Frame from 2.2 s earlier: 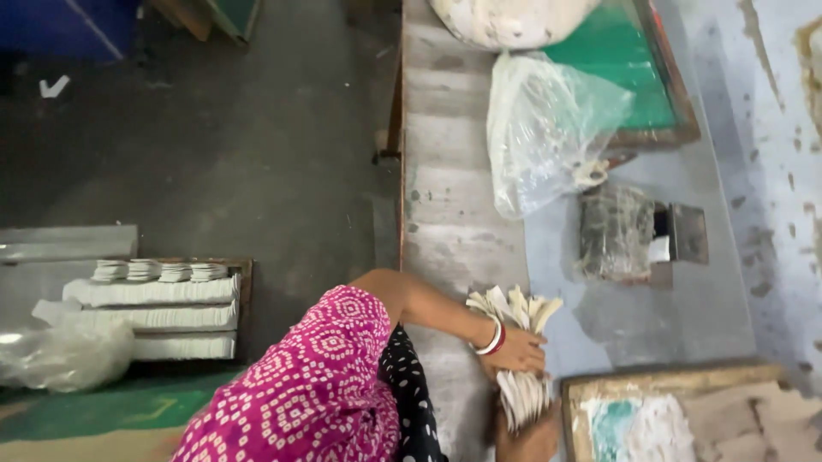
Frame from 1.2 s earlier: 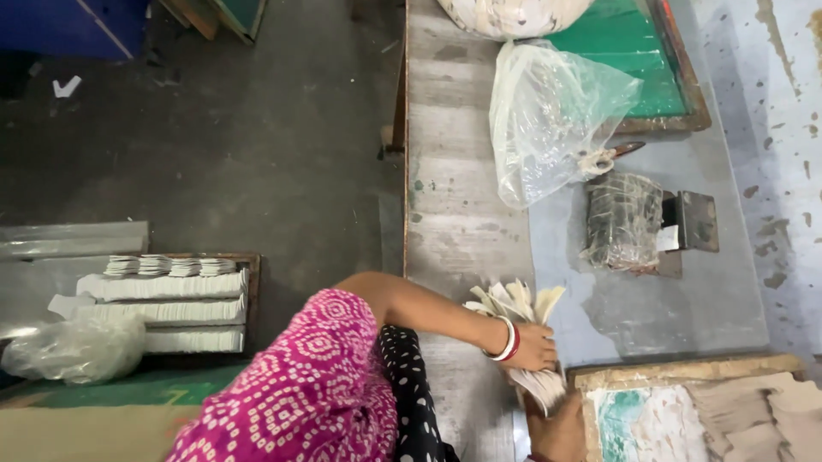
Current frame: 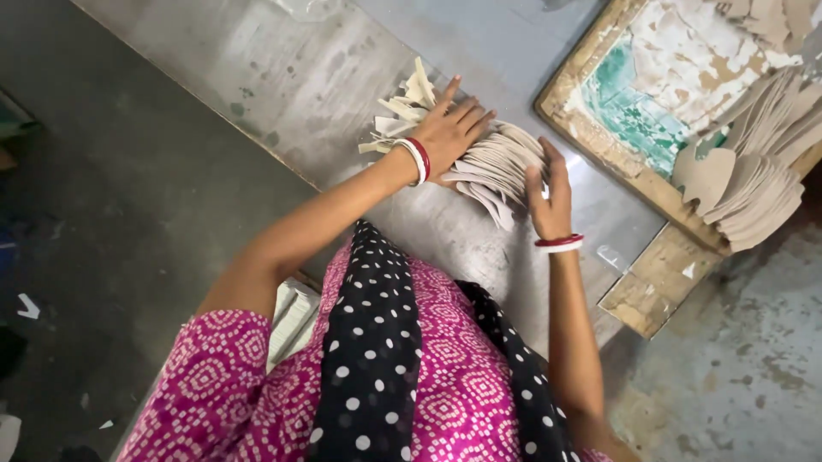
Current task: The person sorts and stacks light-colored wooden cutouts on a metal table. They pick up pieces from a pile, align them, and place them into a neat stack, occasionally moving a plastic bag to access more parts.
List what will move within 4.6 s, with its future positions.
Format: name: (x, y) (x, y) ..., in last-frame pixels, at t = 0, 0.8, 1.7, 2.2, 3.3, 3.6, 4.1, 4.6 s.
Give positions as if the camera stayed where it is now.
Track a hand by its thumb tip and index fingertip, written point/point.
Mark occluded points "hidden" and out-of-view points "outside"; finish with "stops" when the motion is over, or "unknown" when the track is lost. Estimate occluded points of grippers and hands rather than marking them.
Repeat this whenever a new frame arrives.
left hand: (460, 183)/(490, 114) (469, 200)/(489, 112) (482, 197)/(490, 113) (478, 196)/(491, 114) (443, 170)/(490, 110) (428, 177)/(490, 111) (455, 146)/(490, 113) (426, 179)/(484, 114)
right hand: (511, 177)/(534, 140) (498, 202)/(511, 185) (518, 220)/(512, 199) (532, 229)/(527, 215) (481, 205)/(483, 190) (479, 211)/(482, 184) (488, 190)/(500, 156) (485, 188)/(498, 164)

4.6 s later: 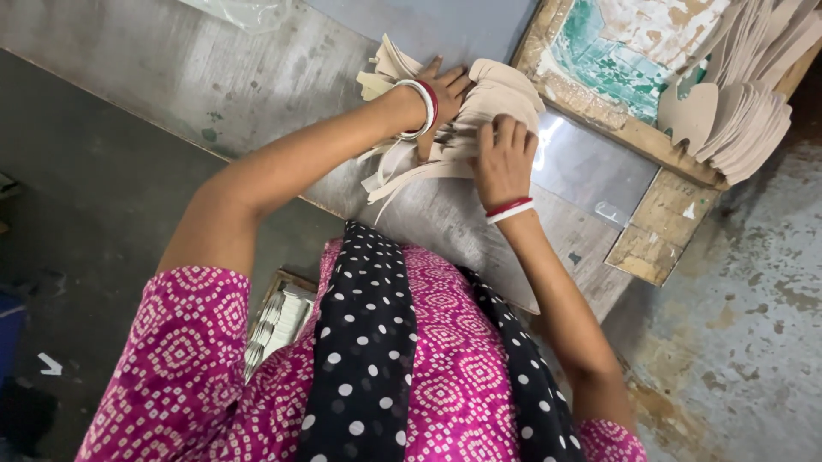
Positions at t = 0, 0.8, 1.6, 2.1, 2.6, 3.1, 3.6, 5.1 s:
left hand: (416, 160)/(465, 87) (441, 144)/(473, 82) (451, 121)/(474, 86) (450, 113)/(473, 85) (454, 117)/(471, 84) (455, 115)/(472, 90) (453, 118)/(473, 84) (481, 103)/(478, 98)
right hand: (475, 158)/(483, 131) (477, 163)/(478, 138) (478, 160)/(478, 133) (483, 155)/(480, 133) (486, 158)/(484, 134) (487, 162)/(488, 133) (488, 163)/(497, 134) (495, 168)/(496, 129)

